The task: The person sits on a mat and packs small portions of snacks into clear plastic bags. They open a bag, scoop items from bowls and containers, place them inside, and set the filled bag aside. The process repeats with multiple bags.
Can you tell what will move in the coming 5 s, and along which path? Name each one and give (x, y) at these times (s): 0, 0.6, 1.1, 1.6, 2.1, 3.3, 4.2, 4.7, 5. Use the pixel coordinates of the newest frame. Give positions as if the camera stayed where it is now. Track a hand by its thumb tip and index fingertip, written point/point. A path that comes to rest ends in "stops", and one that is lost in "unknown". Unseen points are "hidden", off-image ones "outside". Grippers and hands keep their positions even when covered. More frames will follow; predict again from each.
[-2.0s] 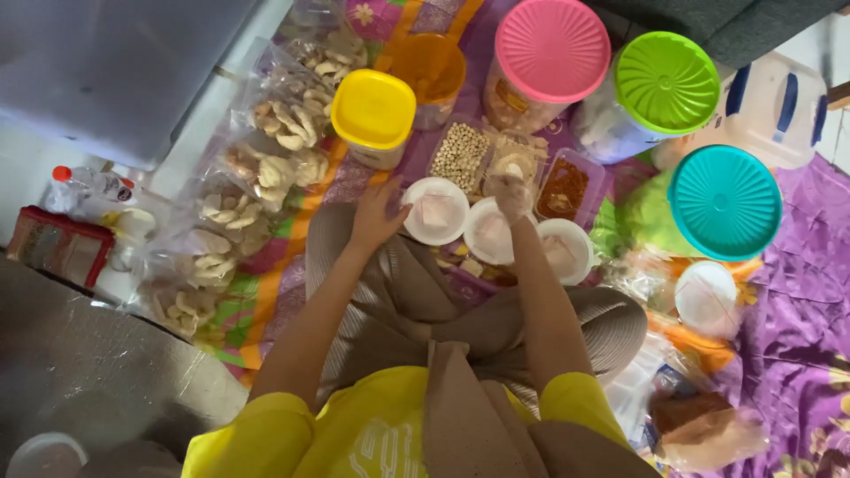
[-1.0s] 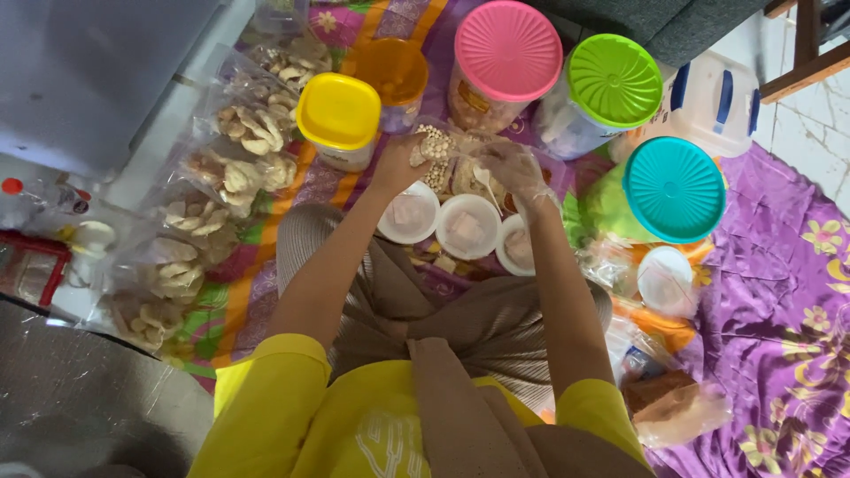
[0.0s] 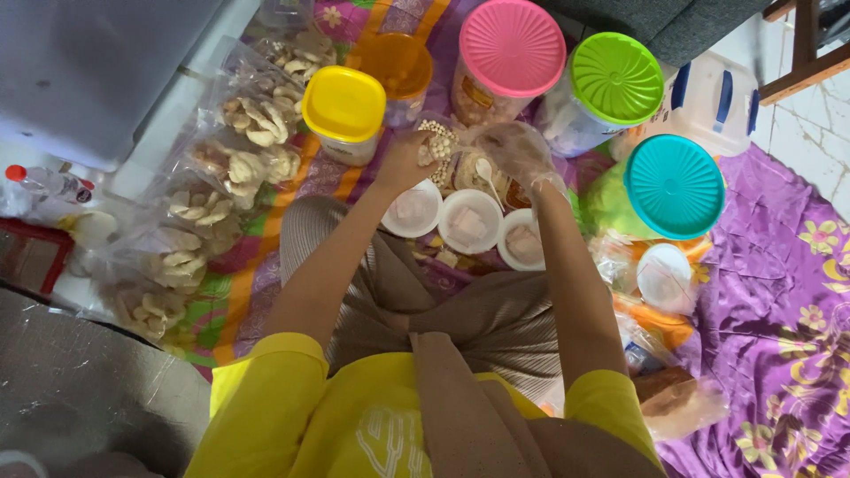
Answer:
small clear zip bag for nuts: hidden hidden hidden hidden hidden (498, 233) (398, 187) stops
left hand: (439, 163)/(436, 134) (443, 170)/(440, 139) (439, 165)/(433, 138) (408, 179)/(396, 160) (396, 193)/(381, 179) (403, 200)/(390, 181) (402, 206)/(390, 187) (404, 205)/(391, 177) (405, 206)/(397, 180)
right hand: (475, 141)/(475, 141) (460, 142)/(463, 144) (450, 148)/(451, 144) (486, 142)/(490, 140) (471, 175)/(476, 173) (479, 221)/(476, 217) (400, 193)/(399, 188) stops

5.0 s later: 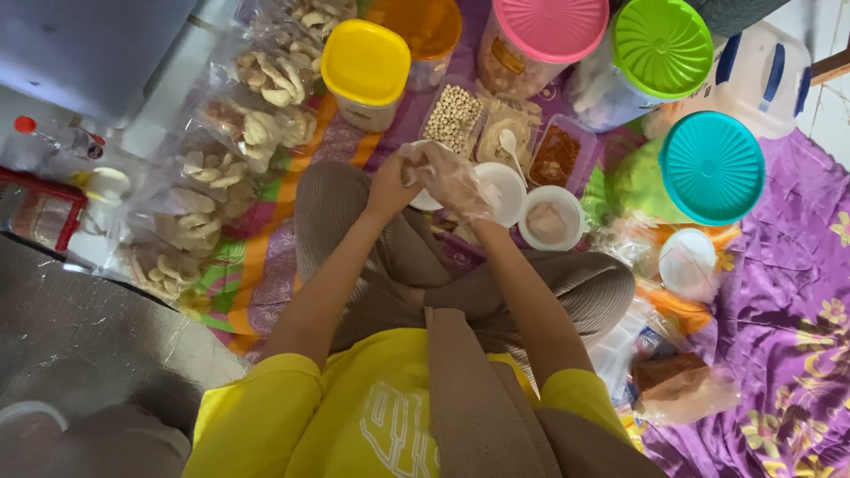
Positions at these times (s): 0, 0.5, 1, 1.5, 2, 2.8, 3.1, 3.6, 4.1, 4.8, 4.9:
small white plastic spoon: (511, 147) (511, 147) (511, 147) (511, 147) (509, 136) (508, 141) (506, 141) (473, 157) (459, 163) (449, 163) (450, 163)
right hand: (416, 171)/(416, 159) (421, 165)/(422, 158) (466, 137)/(470, 133) (481, 143)/(491, 151) (506, 133)/(506, 133) (493, 154)/(495, 146) (502, 153)/(499, 146) (490, 166)/(486, 158) (491, 168)/(486, 159) (471, 159)/(470, 161) (474, 158)/(474, 161)

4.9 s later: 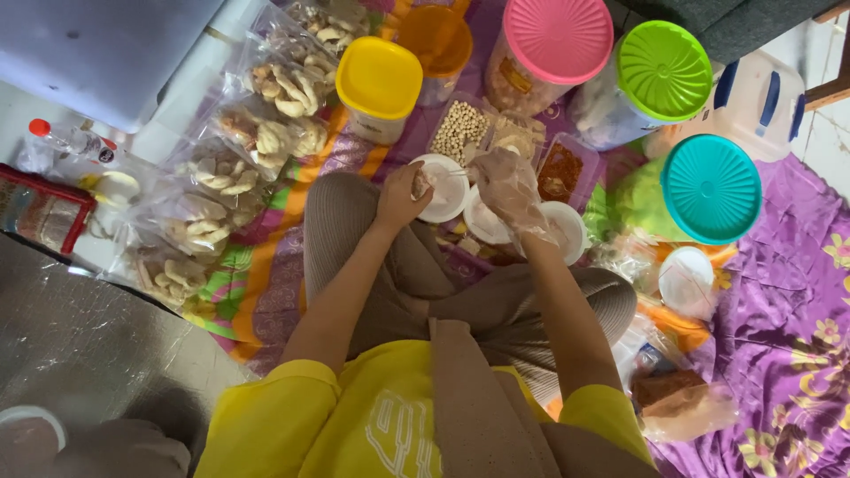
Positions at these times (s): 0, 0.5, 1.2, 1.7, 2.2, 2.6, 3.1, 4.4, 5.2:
small white plastic spoon: (454, 174) (454, 172) (454, 170) (499, 158) (518, 165) stops
small clear zip bag for nuts: (422, 183) (422, 182) (423, 181) (421, 181) (426, 174) (469, 165) (502, 208) (529, 238) (538, 234)
left hand: (431, 188)/(424, 162) (429, 189)/(423, 163) (431, 190)/(423, 164) (430, 188)/(422, 162) (438, 171)/(430, 149) (472, 153)/(491, 139) (497, 214)/(488, 188) (529, 246)/(530, 224) (535, 243)/(531, 215)
right hand: (478, 170)/(477, 173) (479, 168)/(476, 162) (485, 169)/(482, 165) (490, 166)/(488, 161) (466, 172)/(474, 158) (465, 192)/(468, 171) (484, 212)/(500, 198) (530, 235)/(535, 228) (542, 241)/(551, 237)

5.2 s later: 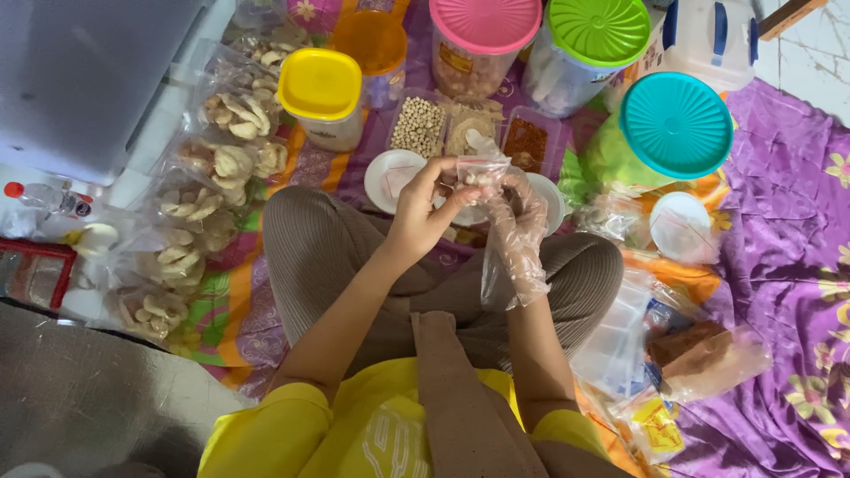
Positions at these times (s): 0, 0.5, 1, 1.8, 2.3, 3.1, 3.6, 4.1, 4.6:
small clear zip bag for nuts: (477, 178) (473, 181) (477, 181) (470, 187) (464, 192) (463, 196) (466, 198) (468, 204) (475, 205)
left hand: (477, 188)/(468, 162) (471, 195)/(465, 180) (471, 191)/(470, 177) (462, 180)/(465, 173) (458, 178)/(462, 172) (460, 180)/(466, 184) (463, 183)/(467, 194) (462, 188)/(464, 197) (471, 195)/(474, 197)
right hand: (479, 182)/(488, 177) (473, 189)/(488, 180) (475, 173)/(488, 159) (468, 183)/(478, 173) (467, 177)/(478, 177) (460, 188)/(476, 190) (454, 182)/(473, 189) (462, 185)/(476, 187) (471, 191)/(488, 192)

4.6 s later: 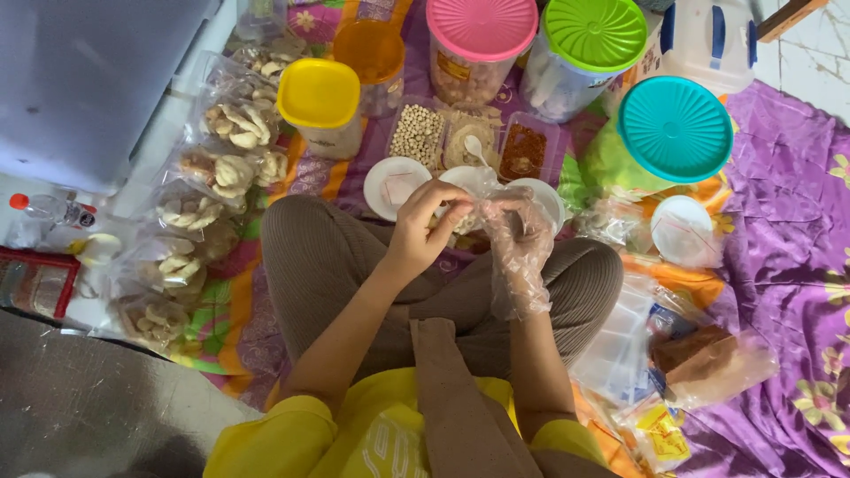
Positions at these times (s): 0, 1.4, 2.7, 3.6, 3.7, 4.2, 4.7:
small clear zip bag for nuts: (471, 212) (433, 235) stops
left hand: (467, 202)/(471, 204) (430, 237)/(434, 224) (430, 239)/(431, 224) (424, 234)/(429, 234) stops
right hand: (468, 198)/(485, 199) (425, 231)/(433, 225) stops

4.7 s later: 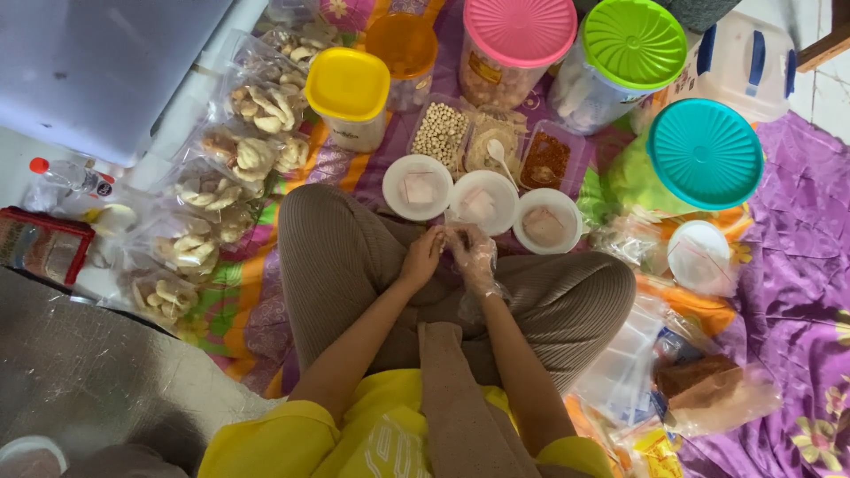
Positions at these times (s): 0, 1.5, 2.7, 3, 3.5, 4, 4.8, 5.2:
small clear zip bag for nuts: (444, 239) (416, 215) (418, 220) (415, 218) (421, 216) (423, 224) stops
left hand: (440, 234)/(446, 234) (413, 211)/(414, 209) (412, 215)/(411, 217) (408, 208)/(414, 200) (425, 201)/(418, 206) (475, 250)/(477, 248) (497, 271)/(512, 268) (480, 272)/(487, 270)
right hand: (445, 230)/(449, 229) (559, 191)/(561, 187) (548, 194)/(548, 189) (554, 200)/(556, 193) (557, 197)/(560, 191) (707, 248)/(689, 208) (733, 314)/(715, 310) (692, 275)/(690, 275)

